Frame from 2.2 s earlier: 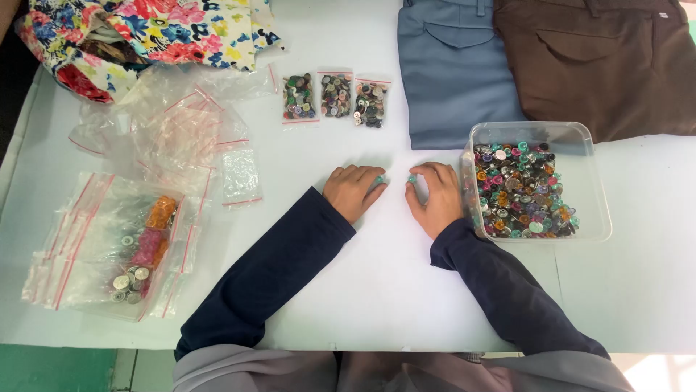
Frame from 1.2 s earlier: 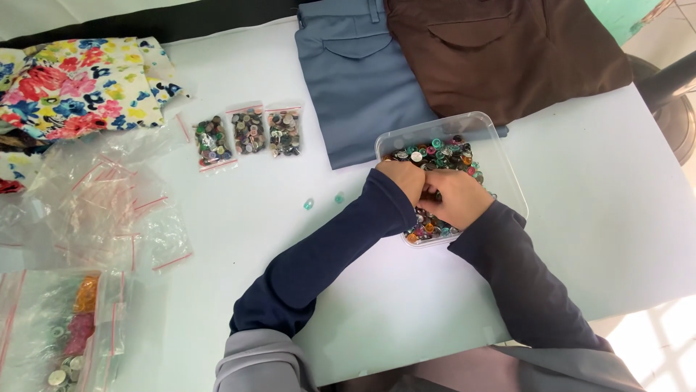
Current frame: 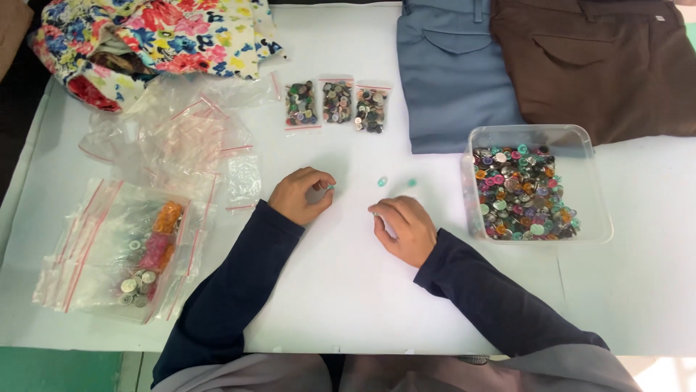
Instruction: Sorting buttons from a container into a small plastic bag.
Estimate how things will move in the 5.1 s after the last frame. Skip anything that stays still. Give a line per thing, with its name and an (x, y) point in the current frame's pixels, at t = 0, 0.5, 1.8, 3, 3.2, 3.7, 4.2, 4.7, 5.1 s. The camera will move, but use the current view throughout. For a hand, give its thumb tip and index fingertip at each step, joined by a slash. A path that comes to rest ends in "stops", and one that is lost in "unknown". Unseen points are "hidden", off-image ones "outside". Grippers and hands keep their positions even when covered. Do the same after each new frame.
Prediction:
translucent teal button: hidden hidden hidden hidden hidden hidden (509, 157) (372, 203) (378, 198)
translucent teal button: hidden hidden hidden hidden hidden (535, 163) (542, 160) (406, 218) (414, 192)
left hand: (329, 190)/(332, 183) (328, 190)/(327, 179) (440, 192)/(448, 170) (516, 164)/(526, 146) (516, 170)/(527, 152) (501, 179)/(502, 169) (514, 163)/(506, 157) (378, 206)/(370, 200) (384, 201)/(374, 194)
right hand: (378, 215)/(371, 209) (356, 187)/(349, 167) (467, 201)/(453, 185) (555, 169)/(538, 155) (556, 175)/(539, 154) (542, 172)/(538, 158) (543, 164)/(541, 153) (410, 217)/(406, 210) (413, 195)/(412, 187)

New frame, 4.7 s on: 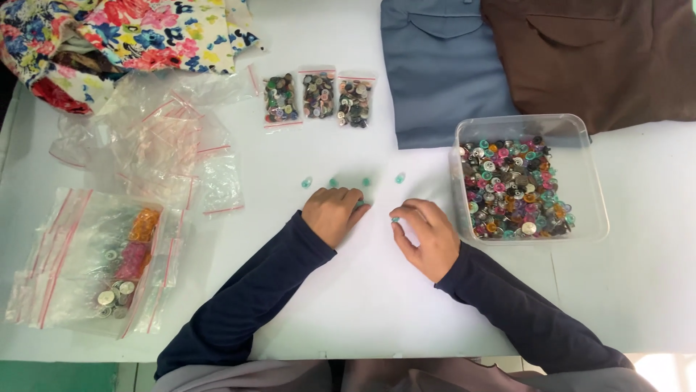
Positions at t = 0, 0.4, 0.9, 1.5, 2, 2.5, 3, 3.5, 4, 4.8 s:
translucent teal button: (360, 203) (366, 197) (367, 194) (369, 191) (369, 191) (369, 191) (369, 191) (369, 191) (369, 191) hidden
translucent teal button: (395, 219) (403, 189) stops
left hand: (366, 206)/(358, 200) (372, 201)/(362, 194) (376, 200)/(359, 198) (486, 185)/(494, 169) (478, 163)/(478, 169) (478, 168)/(482, 164) (480, 169)/(489, 160) (476, 163)/(481, 162) (478, 166)/(481, 168) (421, 172)/(431, 163)
right hand: (397, 219)/(393, 213) (402, 194)/(400, 186) (399, 196)/(400, 189) (499, 188)/(502, 172) (495, 196)/(496, 170) (542, 162)/(530, 143) (504, 183)/(502, 167) (508, 180)/(507, 177) (530, 162)/(520, 160) (503, 190)/(505, 182)

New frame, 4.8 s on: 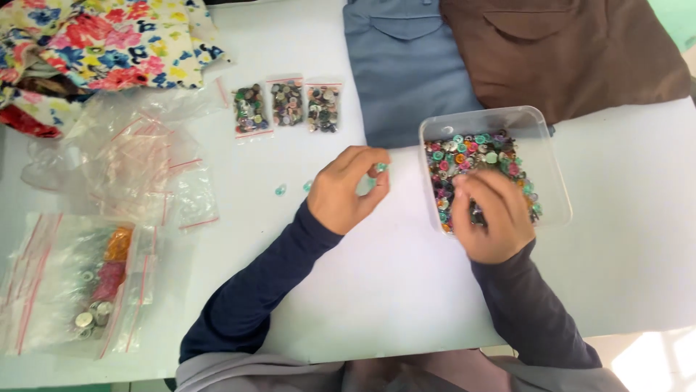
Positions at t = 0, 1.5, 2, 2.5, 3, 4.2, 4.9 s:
translucent teal button: (381, 168) (270, 207) (276, 201) (278, 204) stops
left hand: (381, 173)/(388, 163) (280, 214)/(267, 189) (278, 207)/(283, 188) (281, 209)/(283, 185) (407, 204)/(413, 179) (463, 204)/(463, 192) (454, 190)/(451, 187)
right hand: (458, 184)/(458, 177) (303, 202)/(299, 191) (301, 202)/(294, 198) (300, 204)/(296, 196) (441, 194)/(439, 172) (486, 174)/(483, 170) (479, 179)/(478, 174)

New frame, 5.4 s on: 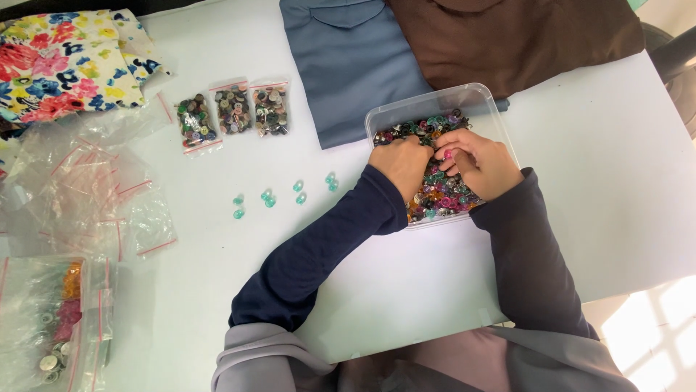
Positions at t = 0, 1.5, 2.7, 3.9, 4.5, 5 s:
small clear zip bag: (148, 220) (148, 220) (148, 220) (214, 246) (217, 254) (210, 258)
translucent teal button: hidden (319, 192) (203, 221) hidden hidden hidden
left hand: (413, 165)/(423, 162) (339, 179)/(332, 186) (207, 231)/(185, 205) (155, 269)/(132, 256) (194, 244)/(200, 232) (164, 226)/(214, 225)
right hand: (455, 151)/(436, 146) (432, 167)/(427, 155) (213, 223)/(188, 208) (207, 236)/(204, 233) (198, 231)/(198, 221) (197, 240)/(196, 234)

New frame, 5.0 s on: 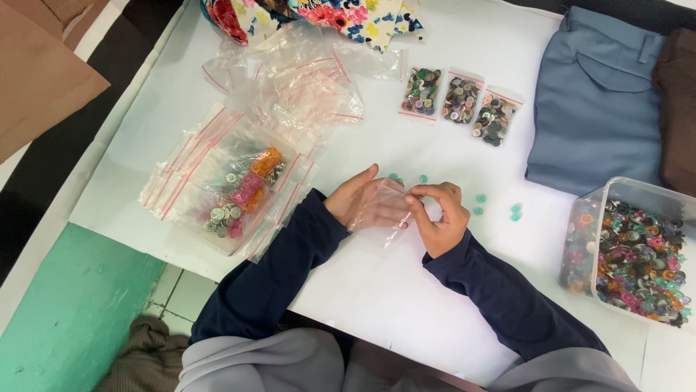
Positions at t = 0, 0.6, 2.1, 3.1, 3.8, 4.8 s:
small clear zip bag: (380, 211) (383, 209) (390, 205) (420, 200) (418, 185) (422, 193)
left hand: (377, 165)/(407, 188) (389, 188)/(403, 184) (387, 178)/(410, 177) (422, 172)/(443, 177) (415, 151)/(441, 159) (425, 160)/(448, 168)
right hand: (408, 195)/(414, 190) (405, 199)/(410, 197) (432, 179)/(423, 169) (454, 176)/(450, 163) (475, 176)/(473, 163) (470, 202)/(469, 195)

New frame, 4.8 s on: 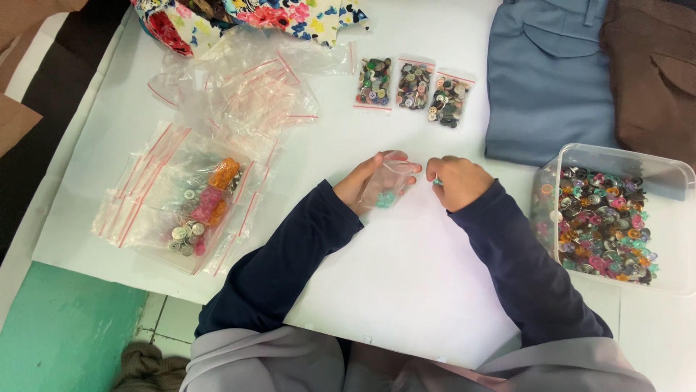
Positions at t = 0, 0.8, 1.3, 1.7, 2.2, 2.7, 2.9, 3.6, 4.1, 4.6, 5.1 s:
small clear zip bag: (387, 184) (393, 188) (397, 195) (397, 189) (402, 170) (420, 156) (417, 156) (424, 157) (427, 158) (433, 166) (424, 157)
left hand: (382, 152)/(407, 156) (384, 148)/(412, 162) (398, 173)/(420, 174) (383, 151)/(415, 157) (365, 144)/(398, 132) (415, 189)/(414, 176) (410, 187)/(411, 174) (413, 185)/(409, 176) (411, 184)/(409, 175) (414, 185)/(412, 175) (408, 182)/(408, 171)
right hand: (437, 187)/(434, 181) (480, 192)/(486, 180) (434, 174)/(433, 164) (430, 159)/(425, 151) (407, 176)/(412, 171) (425, 159)/(425, 156) (417, 170)/(416, 157) (420, 177)/(419, 162) (416, 175)/(420, 158) (417, 180)/(420, 164) (419, 176)/(421, 156)

